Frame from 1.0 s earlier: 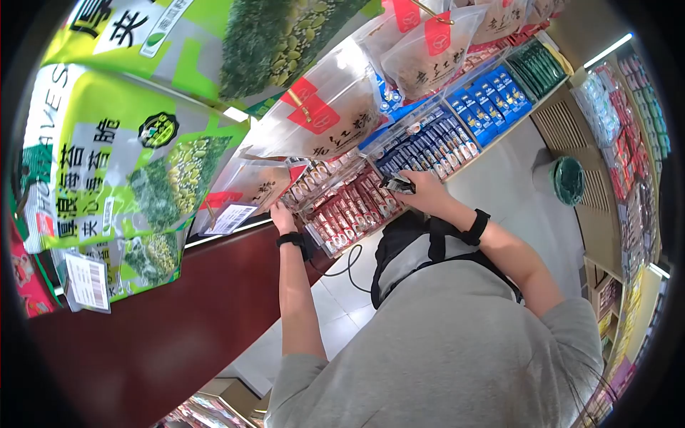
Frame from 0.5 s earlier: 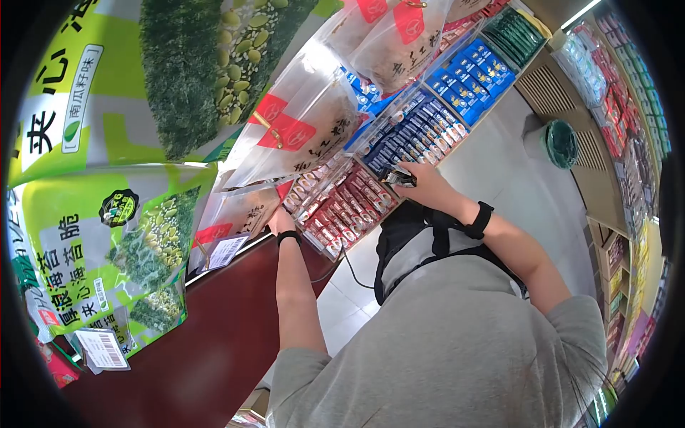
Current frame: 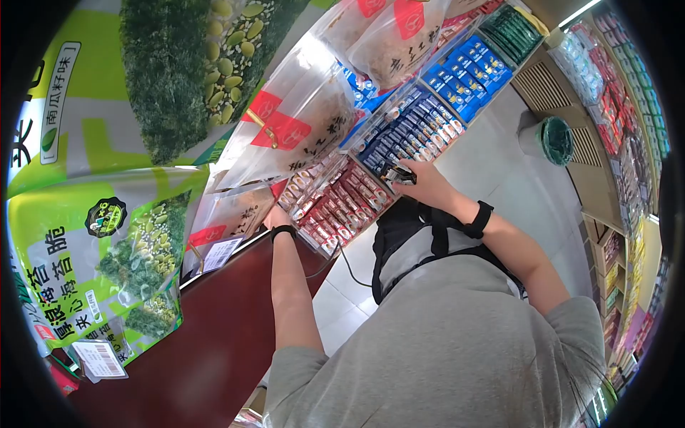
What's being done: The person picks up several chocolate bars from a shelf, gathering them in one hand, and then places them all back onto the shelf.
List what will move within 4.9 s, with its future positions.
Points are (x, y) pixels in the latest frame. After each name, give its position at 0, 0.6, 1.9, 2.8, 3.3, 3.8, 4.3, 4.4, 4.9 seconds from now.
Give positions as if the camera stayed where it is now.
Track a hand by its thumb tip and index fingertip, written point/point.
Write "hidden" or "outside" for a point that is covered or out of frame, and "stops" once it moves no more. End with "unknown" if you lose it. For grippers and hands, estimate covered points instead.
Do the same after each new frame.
left hand: (274, 200)/(272, 200) (281, 204)/(272, 200) (278, 205)/(273, 203) (285, 200)/(274, 198) (278, 208)/(276, 200) (280, 207)/(278, 200) (290, 207)/(281, 200) (289, 203)/(277, 199) (288, 197)/(272, 204)
right hand: (396, 187)/(398, 163) (394, 186)/(398, 162) (393, 184)/(395, 160) (393, 182)/(395, 159) (394, 184)/(397, 158) (394, 184)/(394, 160) (392, 182)/(391, 164) (390, 182)/(390, 168) (384, 183)/(382, 172)

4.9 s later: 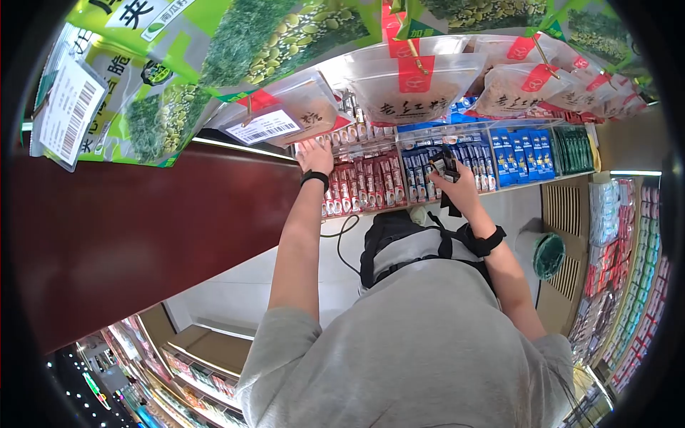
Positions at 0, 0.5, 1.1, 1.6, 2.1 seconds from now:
bunch of dark-wrapped chocolate bars: (444, 167) (448, 166) (447, 156) (444, 165) (403, 178)
left hand: (327, 141)/(307, 137) (337, 139)/(330, 133) (334, 139)/(321, 132) (323, 143)/(306, 137) (351, 142)/(343, 126)
right hand: (432, 177)/(435, 168) (435, 177)/(439, 165) (434, 168)/(437, 161) (431, 176)/(435, 169) (390, 186)/(400, 177)

